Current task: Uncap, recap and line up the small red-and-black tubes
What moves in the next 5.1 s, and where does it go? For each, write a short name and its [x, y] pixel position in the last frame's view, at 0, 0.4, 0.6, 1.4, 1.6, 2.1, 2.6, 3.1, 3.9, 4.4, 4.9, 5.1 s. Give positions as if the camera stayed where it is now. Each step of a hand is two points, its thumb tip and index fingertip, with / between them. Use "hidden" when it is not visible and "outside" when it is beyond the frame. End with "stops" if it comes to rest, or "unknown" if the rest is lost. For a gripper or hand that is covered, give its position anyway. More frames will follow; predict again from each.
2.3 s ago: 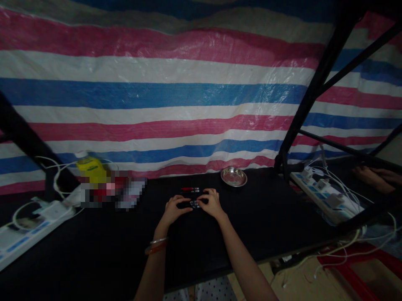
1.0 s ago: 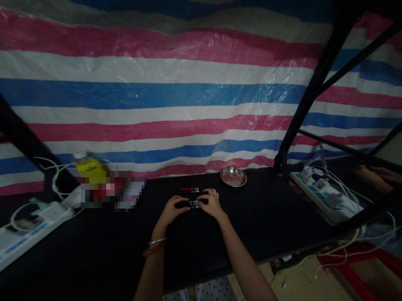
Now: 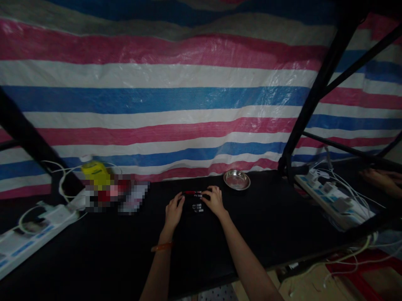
black marker tube with white label: [193, 196] [204, 180] [214, 177] [194, 194] [194, 194] [195, 199] stops
right hand: [202, 198]/[201, 194] [211, 186]/[210, 185] [216, 185]/[215, 185] [202, 195]/[200, 193] [206, 192]/[202, 191] [212, 193]/[206, 190] [212, 197]/[206, 195] [203, 200]/[199, 197] [204, 200]/[201, 200] [204, 200]/[201, 201] [205, 197]/[202, 196] [205, 194]/[204, 190]

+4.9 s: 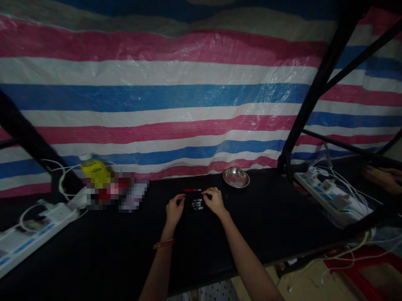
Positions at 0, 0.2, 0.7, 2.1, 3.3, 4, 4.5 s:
left hand: [183, 199]/[186, 196] [183, 199]/[185, 196] [178, 194]/[178, 191] [187, 196]/[186, 194] [183, 196]/[183, 195] [187, 197]/[189, 196] [188, 197]/[190, 196]
right hand: [205, 195]/[201, 194] [205, 192]/[203, 188] [201, 188]/[199, 189] [205, 193]/[202, 191] [212, 197]/[210, 196] [210, 195]/[208, 193] [204, 198]/[202, 195]

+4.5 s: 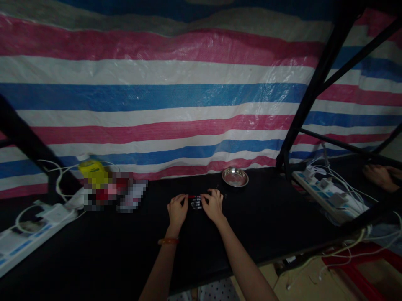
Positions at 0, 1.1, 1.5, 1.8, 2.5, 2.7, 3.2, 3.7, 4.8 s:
left hand: [187, 197]/[189, 195] [186, 195]/[189, 196] [185, 195]/[189, 196] [181, 194]/[185, 194] [164, 199]/[167, 196] [164, 198]/[167, 196] [165, 198]/[168, 196] [165, 198]/[168, 196] [112, 199]/[109, 187]
right hand: [203, 197]/[201, 195] [205, 194]/[203, 194] [206, 193]/[204, 195] [211, 191]/[208, 191] [229, 192]/[227, 187] [228, 192]/[226, 189] [224, 192]/[224, 189] [215, 195]/[218, 188] [218, 193]/[218, 189]

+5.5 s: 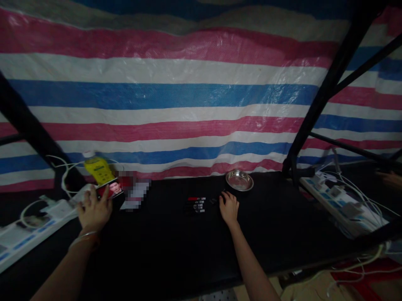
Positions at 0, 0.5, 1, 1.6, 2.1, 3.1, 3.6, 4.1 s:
left hand: [112, 199]/[108, 186] [110, 198]/[106, 188] [101, 197]/[84, 200] [105, 194]/[86, 201] [104, 196]/[87, 201] [105, 197]/[87, 203] [97, 200]/[83, 201] [113, 192]/[110, 195]

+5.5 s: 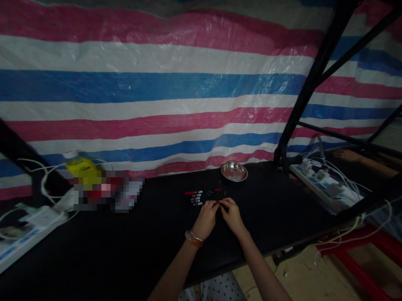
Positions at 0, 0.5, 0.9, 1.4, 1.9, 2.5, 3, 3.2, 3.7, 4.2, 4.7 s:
small black cap: [218, 202] [218, 202] [217, 202] [218, 202] [218, 202] [216, 201] [211, 199] [214, 195] [213, 195] [213, 197] [212, 201]
left hand: [213, 212]/[223, 205] [214, 206]/[219, 202] [216, 204]/[219, 200] [215, 205]/[219, 201] [215, 204]/[218, 200] [216, 205]/[218, 200] [212, 205]/[210, 195] [207, 209]/[202, 201] [202, 211]/[203, 207] [194, 212]/[196, 209] [200, 215]/[203, 211]
right hand: [222, 207]/[216, 202] [221, 202]/[219, 203] [219, 203]/[217, 202] [222, 202]/[220, 198] [222, 200]/[222, 199] [217, 200]/[216, 197] [213, 200]/[212, 192] [217, 194]/[217, 187] [216, 196]/[216, 189] [215, 198]/[216, 193] [213, 201]/[212, 196]

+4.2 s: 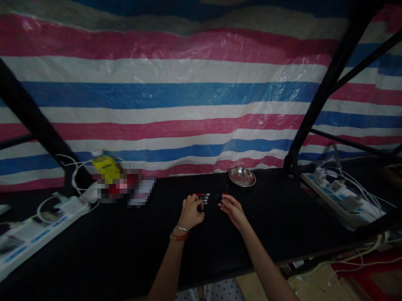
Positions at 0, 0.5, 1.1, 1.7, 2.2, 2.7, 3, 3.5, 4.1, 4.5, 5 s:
black marker tube with white label: [200, 209] [206, 211] [211, 210] [211, 206] [211, 206] [214, 203] [216, 201] [205, 203] [201, 206] stops
left hand: [201, 213]/[203, 210] [207, 217]/[211, 213] [216, 211]/[217, 209] [214, 206]/[216, 203] [216, 207]/[217, 208] [214, 206]/[214, 202] [211, 201]/[211, 199] [199, 202]/[197, 202] [199, 209]/[196, 206] [198, 206]/[193, 198] [196, 202]/[190, 193]
right hand: [223, 201]/[223, 196] [220, 203]/[220, 199] [219, 204]/[218, 201] [218, 206]/[216, 203] [216, 203]/[215, 201] [223, 199]/[224, 198] [224, 198]/[224, 200] [212, 206]/[212, 207] [210, 207]/[209, 207] [210, 205]/[209, 206] [228, 201]/[225, 194]

